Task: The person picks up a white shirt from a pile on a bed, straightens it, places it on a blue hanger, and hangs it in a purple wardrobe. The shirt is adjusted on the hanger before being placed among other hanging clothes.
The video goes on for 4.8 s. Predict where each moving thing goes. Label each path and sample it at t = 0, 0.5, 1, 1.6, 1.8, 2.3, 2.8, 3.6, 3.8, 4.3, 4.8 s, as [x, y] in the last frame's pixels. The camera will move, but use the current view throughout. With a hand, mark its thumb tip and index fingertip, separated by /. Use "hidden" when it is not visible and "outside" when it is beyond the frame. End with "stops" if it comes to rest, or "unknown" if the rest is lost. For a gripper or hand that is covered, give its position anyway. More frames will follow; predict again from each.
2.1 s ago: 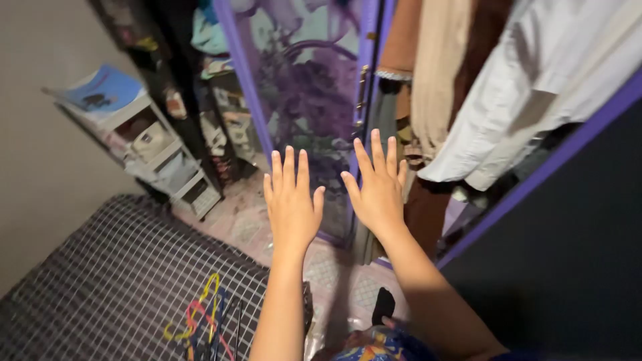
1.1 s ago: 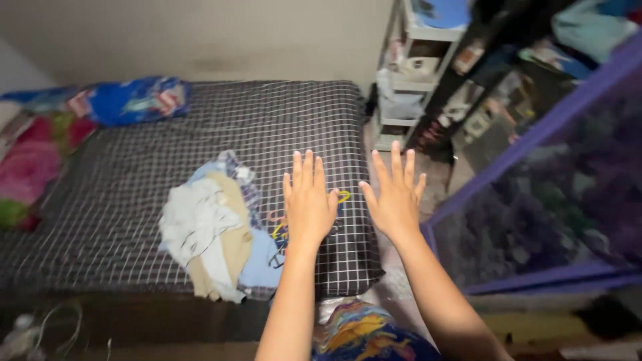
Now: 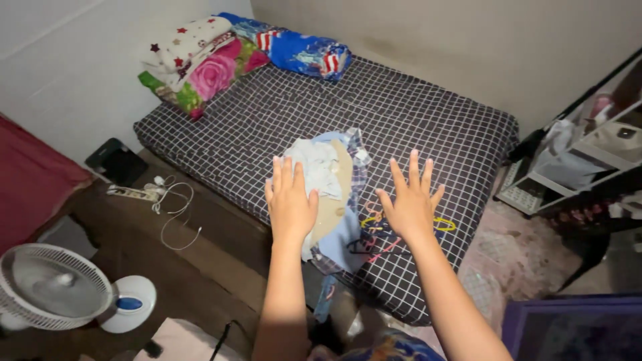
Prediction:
white shirt: [314, 168] [314, 168] [314, 168] [314, 168] [314, 168] [319, 172] [318, 188] [328, 190] [327, 172] [333, 116] [327, 104]
left hand: [315, 194]/[298, 166] [285, 183]/[271, 160] [267, 157]/[257, 135] [250, 128]/[246, 106] [259, 129]/[255, 108] [299, 146]/[301, 137] [322, 145]/[321, 137] [307, 143]/[309, 143] [312, 123]/[313, 124] [309, 88]/[322, 82] [326, 55]/[335, 47]
right hand: [379, 191]/[392, 163] [351, 181]/[365, 153] [336, 154]/[351, 131] [332, 141]/[351, 127] [334, 151]/[351, 138] [347, 171]/[355, 168] [347, 163]/[360, 164] [362, 158]/[363, 157] [370, 137]/[374, 136] [365, 60]/[369, 59] [338, 23]/[339, 21]

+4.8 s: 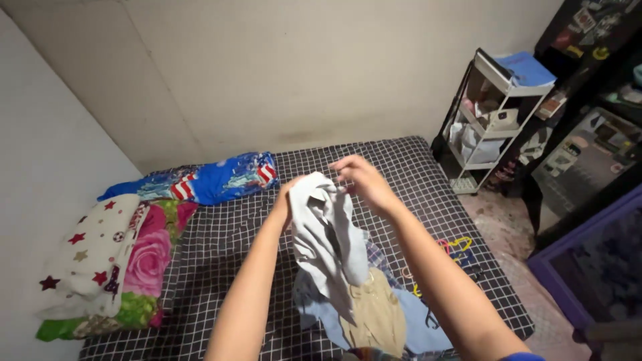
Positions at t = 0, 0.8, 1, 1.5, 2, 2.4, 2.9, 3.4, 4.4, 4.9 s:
white shirt: [326, 233] [321, 241] [323, 241] [337, 230] [387, 242] [413, 236] [442, 242] [413, 234] [385, 229] [388, 236]
left hand: [311, 194]/[316, 182] [297, 209]/[301, 198] [273, 218]/[268, 203] [250, 209]/[223, 202] [326, 258]/[325, 253] [390, 283]/[374, 253] [375, 247]/[368, 240] [354, 240]/[353, 219] [324, 196]/[325, 202] [302, 190]/[301, 191]
right hand: [340, 171]/[334, 168] [364, 189]/[363, 194] [383, 168]/[381, 173] [402, 158]/[401, 160] [423, 164]/[419, 168] [450, 157]/[448, 160] [530, 157]/[529, 158] [529, 170]/[529, 169] [506, 168]/[504, 169] [481, 185]/[479, 182]

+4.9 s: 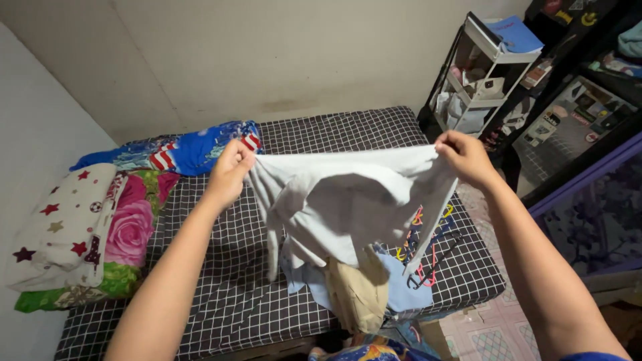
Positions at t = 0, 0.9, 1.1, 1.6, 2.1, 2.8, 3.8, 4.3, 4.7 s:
white shirt: [346, 201] [332, 228] [331, 211] [327, 209] [330, 210] [350, 214] [366, 222] [347, 266] [345, 274]
left hand: [253, 156]/[251, 157] [260, 192]/[260, 196] [254, 152]/[259, 161] [258, 176]/[260, 187] [256, 171]/[254, 181] [280, 171]/[277, 178] [337, 228]/[336, 226] [336, 241]/[337, 240] [342, 238]/[341, 240]
right hand: [436, 146]/[434, 144] [436, 206]/[427, 204] [404, 142]/[399, 157] [399, 166]/[396, 173] [406, 159]/[406, 167] [401, 148]/[389, 153] [411, 174]/[406, 171] [361, 232]/[363, 226] [343, 248]/[345, 247]

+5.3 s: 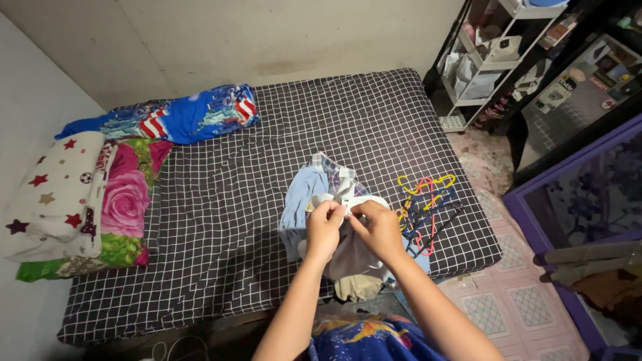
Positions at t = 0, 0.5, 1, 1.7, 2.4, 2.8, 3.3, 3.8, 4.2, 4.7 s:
white shirt: [349, 239] [352, 248] [348, 248] [338, 239] [339, 244] [347, 235] [342, 237] [343, 231] [339, 231] [362, 248]
left hand: [342, 208]/[344, 210] [341, 212]/[342, 215] [339, 211]/[339, 217] [321, 201]/[324, 204] [348, 220]/[336, 216] [346, 219]/[338, 223] [335, 220]/[332, 223] [301, 210]/[303, 211] [308, 240]/[302, 227] [345, 223]/[340, 198]
right hand: [349, 216]/[351, 213] [350, 216]/[351, 214] [346, 215]/[347, 215] [335, 233]/[342, 203] [348, 218]/[348, 221] [350, 218]/[353, 219] [352, 218]/[351, 220] [362, 216]/[367, 214] [367, 214]/[368, 216] [390, 230]/[394, 234]

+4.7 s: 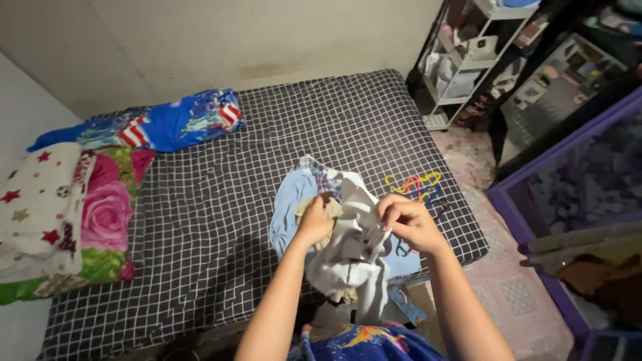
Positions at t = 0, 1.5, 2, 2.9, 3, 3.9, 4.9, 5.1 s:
white shirt: [353, 246] [336, 217] [329, 187] [334, 168] [332, 167] [316, 135] [313, 146] [312, 154]
left hand: [336, 222]/[330, 198] [345, 176]/[352, 167] [274, 148]/[269, 141] [258, 106]/[271, 94] [258, 106]/[270, 90] [240, 97]/[242, 65] [249, 80]/[239, 91] [248, 89]/[239, 100]
right hand: [380, 227]/[385, 231] [350, 183]/[353, 174] [385, 129]/[382, 126] [430, 106]/[410, 96] [416, 106]/[401, 93] [386, 48]/[387, 45] [384, 76]/[389, 66] [382, 87]/[387, 79]

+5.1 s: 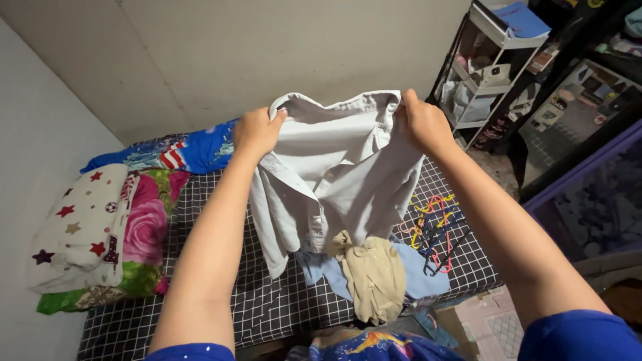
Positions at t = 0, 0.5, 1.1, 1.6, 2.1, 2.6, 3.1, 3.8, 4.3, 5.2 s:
white shirt: [336, 170] [350, 190] [378, 205] [419, 226] [370, 230] [352, 229] [359, 230] [362, 224] [344, 219] [352, 217]
blue hanger: [433, 227] [433, 227] [433, 227] [433, 227] [433, 227] [433, 227] [430, 222] [411, 208] [364, 181] [378, 154]
left hand: [283, 113]/[274, 122] [305, 134]/[298, 139] [342, 151]/[333, 156] [431, 213]/[413, 175] [369, 208]/[362, 196] [343, 207]/[337, 207] [353, 212]/[346, 213] [349, 211]/[343, 212] [349, 184]/[352, 186] [342, 194]/[340, 183]
right hand: [401, 112]/[405, 105] [417, 142]/[424, 135] [449, 169]/[454, 167] [443, 188]/[447, 182] [408, 210]/[406, 207] [409, 253]/[409, 250] [401, 273]/[405, 269] [404, 238]/[406, 224] [357, 237]/[358, 211] [404, 169]/[407, 118]

